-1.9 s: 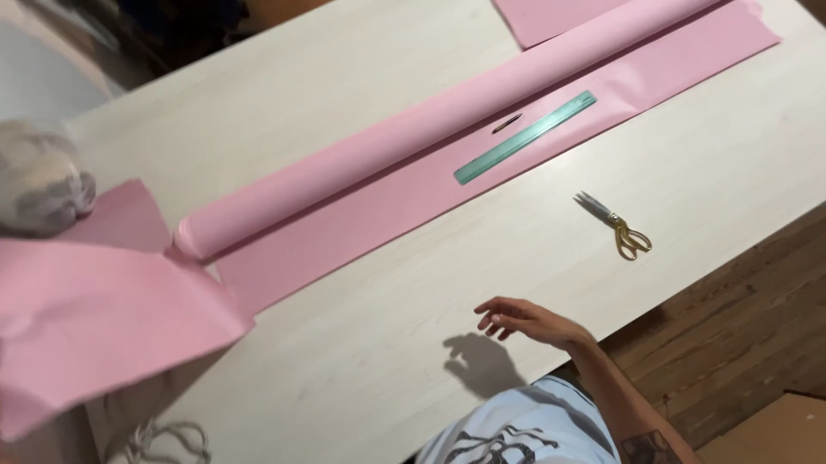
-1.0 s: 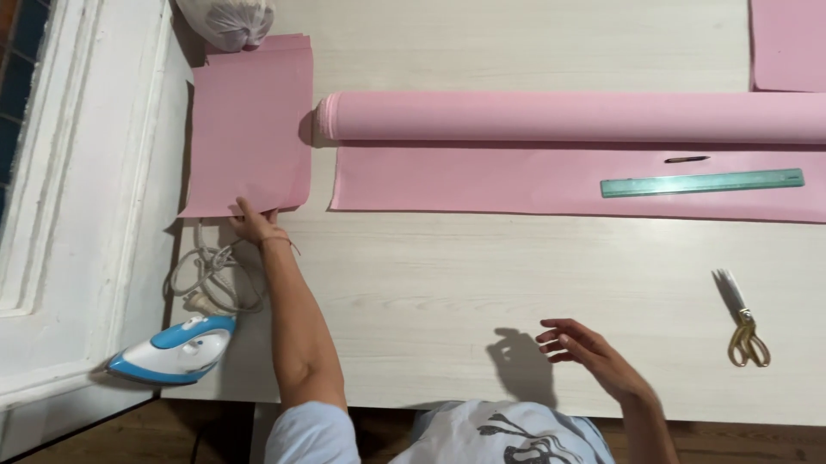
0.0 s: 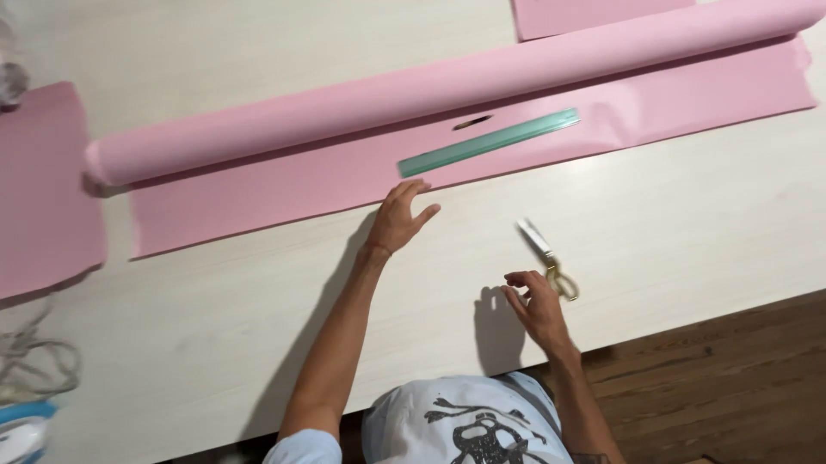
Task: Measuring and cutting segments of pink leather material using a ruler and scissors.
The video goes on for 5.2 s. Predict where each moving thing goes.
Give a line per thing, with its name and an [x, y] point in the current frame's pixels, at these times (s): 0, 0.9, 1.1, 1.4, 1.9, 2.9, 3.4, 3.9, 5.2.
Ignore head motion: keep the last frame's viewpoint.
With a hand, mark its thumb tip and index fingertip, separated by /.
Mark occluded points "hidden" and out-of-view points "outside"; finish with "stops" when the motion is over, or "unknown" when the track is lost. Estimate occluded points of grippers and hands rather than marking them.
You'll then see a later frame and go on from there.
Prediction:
green plastic ruler: [488, 143] [471, 153] [481, 150] [454, 76] [372, 56] [381, 60] [395, 57] [400, 79] [423, 217]
black and gold pen: [472, 122] [478, 156] [490, 142] [447, 107] [381, 52] [395, 54] [412, 50] [417, 79] [451, 196]
gold-handled scissors: [549, 259] [524, 262] [526, 253] [526, 246] [537, 250] [562, 227] [556, 181] [545, 164] [526, 281]
roll of pink leather: [445, 90] [445, 90] [445, 90] [445, 90] [445, 90] [445, 90] [445, 90] [429, 118] [452, 234]
left hand: [435, 208]/[424, 188] [481, 158]/[474, 148] [490, 144]/[477, 146] [458, 75]/[440, 79] [389, 65]/[363, 56] [397, 65]/[375, 60] [395, 58]/[391, 64] [400, 84]/[395, 90] [410, 216]/[413, 217]
right hand: [503, 292]/[506, 280] [522, 271]/[532, 242] [522, 261]/[534, 245] [530, 253]/[539, 249] [534, 254]/[545, 252] [557, 229]/[554, 235] [541, 163]/[540, 175] [534, 166]/[529, 177] [521, 294]/[525, 289]

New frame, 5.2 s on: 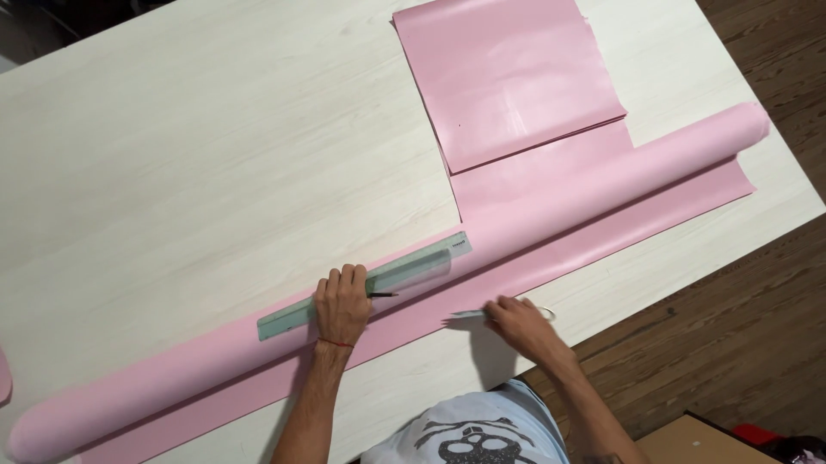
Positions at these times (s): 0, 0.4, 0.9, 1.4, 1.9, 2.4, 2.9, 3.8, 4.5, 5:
green plastic ruler: [365, 285] [393, 258] [310, 215] [295, 211] stops
black and gold pen: [379, 295] [398, 266] [323, 210] [305, 209] [429, 257] stops
gold-handled scissors: [490, 313] [464, 316] [484, 314] stops
roll of pink leather: [403, 286] [412, 298] [441, 282] stops
square pink leather sheet: [508, 77] [508, 77] [508, 77] [521, 61] [531, 102] [537, 85] [529, 83] [526, 86] [527, 92] [531, 85]
stack of pink leather squares: [539, 165] [539, 165] [539, 165] [539, 165] [553, 175] [556, 170] [554, 168] [550, 169] [552, 172] [557, 165]
left hand: [353, 280]/[356, 279] [388, 256]/[387, 253] [316, 210]/[307, 197] [318, 220]/[282, 200] [477, 232]/[478, 220] [465, 195]/[467, 194] [467, 190]/[464, 187] [466, 190]/[463, 187] [461, 185]/[462, 183] [466, 182]/[461, 176]
right hand: [488, 325]/[491, 316] [470, 326]/[463, 304] [498, 164]/[483, 137] [507, 145]/[493, 134] [502, 219]/[495, 182] [486, 203]/[479, 176] [485, 177]/[483, 173] [482, 181]/[484, 177] [481, 176]/[481, 168] [480, 189]/[486, 170]

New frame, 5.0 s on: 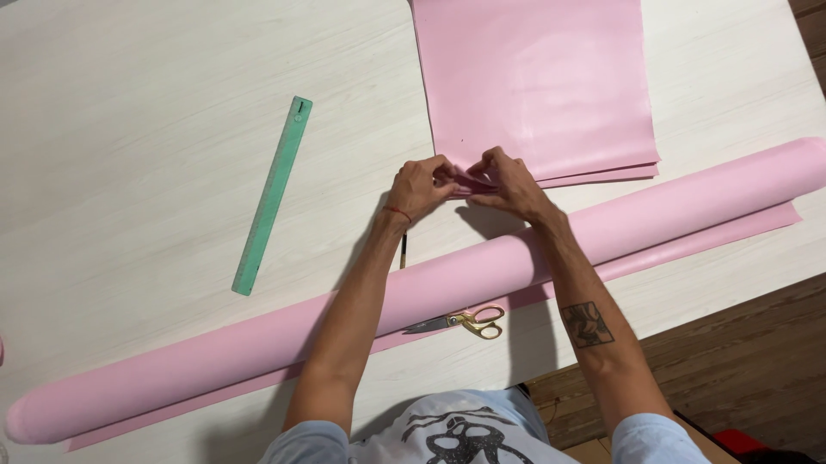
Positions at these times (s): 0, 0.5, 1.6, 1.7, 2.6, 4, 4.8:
green plastic ruler: [272, 195] [272, 195] [272, 195] [272, 195] [272, 195] [377, 284] [306, 163]
gold-handled scissors: [457, 320] [457, 320] [457, 320] [457, 320] hidden [466, 288] [461, 300]
roll of pink leather: [419, 291] [419, 291] [419, 291] [419, 291] [419, 291] [419, 291] [362, 182]
square pink leather sheet: [536, 80] [550, 48] outside outside outside hidden outside
stack of pink leather squares: [552, 179] [557, 162] [557, 116] [560, 106] outside hidden outside
left hand: [455, 180]/[451, 172] [465, 182]/[469, 167] [446, 102]/[429, 80] [446, 90]/[425, 66] outside [378, 290]/[344, 272] [309, 176]/[277, 171]
right hand: [470, 189]/[479, 168] [595, 174]/[616, 133] [623, 64]/[651, 57] [627, 45]/[664, 14] outside [477, 282]/[482, 272] [460, 312]/[460, 291]

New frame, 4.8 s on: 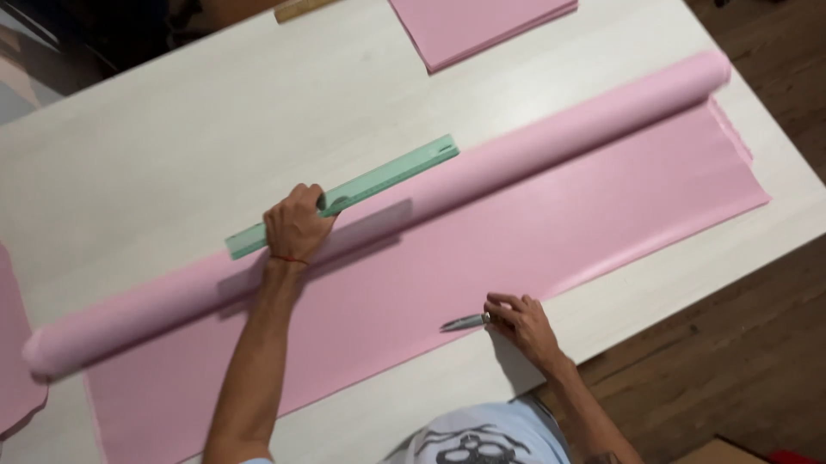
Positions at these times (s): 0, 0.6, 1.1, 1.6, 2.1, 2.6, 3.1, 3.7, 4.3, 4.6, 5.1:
green plastic ruler: [343, 196] [381, 204] [356, 124] [371, 148] [341, 124] [350, 125] [382, 191] [376, 331] [386, 338] [471, 318] [657, 314]
black and gold pen: hidden hidden hidden hidden hidden hidden hidden hidden [555, 343] [589, 337] [712, 353]
gold-handled scissors: [488, 318] [490, 325] [491, 326] [527, 345] [522, 354] [520, 347] [508, 355] [523, 400] stops
roll of pink leather: [394, 206] [365, 167] [365, 129] [378, 156] [344, 151] [355, 128] [380, 122] stops
left hand: [346, 206]/[318, 204] [364, 214]/[356, 193] [359, 163]/[334, 120] [364, 187]/[347, 157] [353, 174]/[325, 137] [351, 163]/[329, 125] [383, 208]/[362, 213] [378, 340]/[364, 318] [386, 341]/[373, 322] [461, 329]/[451, 307] [633, 326]/[632, 307]
right hand: [490, 328]/[487, 307] [495, 330]/[489, 312] [458, 339]/[448, 329] [489, 357]/[486, 352] [490, 368]/[487, 362] [488, 367]/[479, 357] [481, 371]/[469, 360] [495, 364]/[479, 340] [552, 346]/[546, 327] [583, 337]/[578, 321] [706, 353]/[722, 363]

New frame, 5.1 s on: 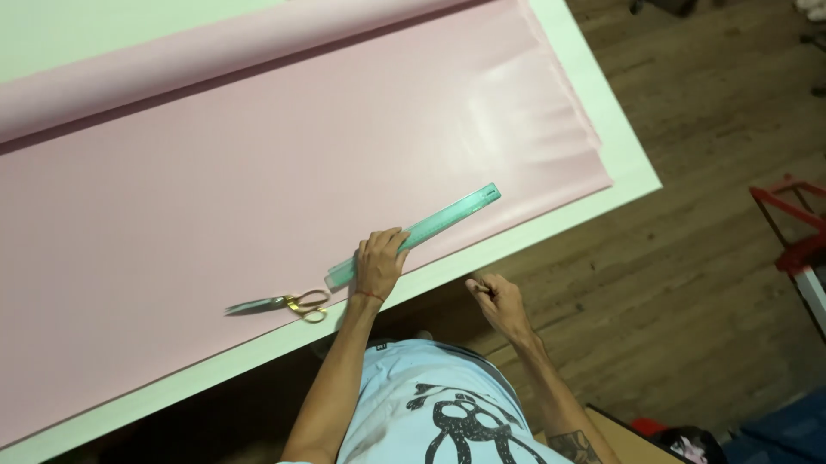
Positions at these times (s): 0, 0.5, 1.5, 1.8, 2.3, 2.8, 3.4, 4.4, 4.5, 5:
green plastic ruler: [413, 237] [468, 220] [487, 172] [478, 250] stops
black and gold pen: [480, 285] [521, 258] [602, 205] [558, 200] [491, 228] [485, 267] hidden [555, 262] stops
gold-handled scissors: [281, 304] [281, 304] [281, 304] [281, 304] [281, 304] [239, 353] [373, 288] [641, 284] [647, 296] [618, 300]
left hand: [407, 255]/[406, 236] [465, 218]/[473, 210] [523, 194]/[500, 156] [475, 212]/[449, 183] [274, 319]/[258, 325] [255, 351]/[227, 355] [379, 291]/[361, 287] [629, 307]/[615, 289] [622, 313]/[608, 291] [597, 298]/[593, 282]
right hand: [472, 283]/[488, 294] [537, 277]/[536, 256] [567, 237]/[558, 223] [523, 224]/[510, 199] [504, 231]/[499, 210] [497, 253]/[497, 233] [437, 282]/[426, 269] [630, 315]/[616, 305] [641, 318]/[632, 322] [619, 309]/[619, 337]

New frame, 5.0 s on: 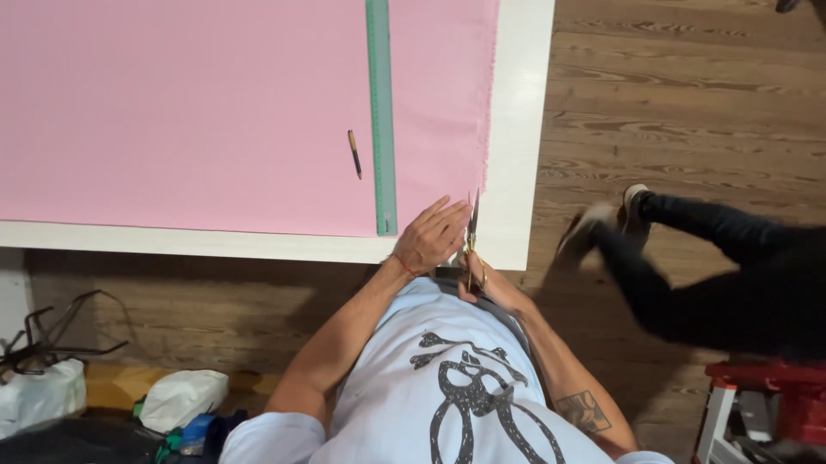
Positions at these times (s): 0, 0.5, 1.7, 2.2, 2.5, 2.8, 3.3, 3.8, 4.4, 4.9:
gold-handled scissors: [471, 242] [470, 228] [478, 216] [479, 211] [475, 208] [477, 206] [475, 198] [476, 194] [472, 181] [471, 173]
left hand: [460, 231]/[465, 213] [464, 231]/[465, 218] [464, 236]/[470, 222] [465, 233]/[472, 218] [463, 231]/[471, 217] [465, 230]/[469, 221] [466, 229]/[460, 232] [466, 229]/[462, 231] [465, 232]/[467, 224] [468, 231]/[467, 224]
right hand: [473, 252]/[465, 277] [477, 239]/[461, 257] [480, 231]/[468, 249] [483, 225]/[469, 244] [478, 228]/[464, 240] [477, 225]/[467, 238] [480, 213]/[466, 232] [479, 213]/[467, 227] [479, 198]/[466, 214] [483, 185]/[469, 206]

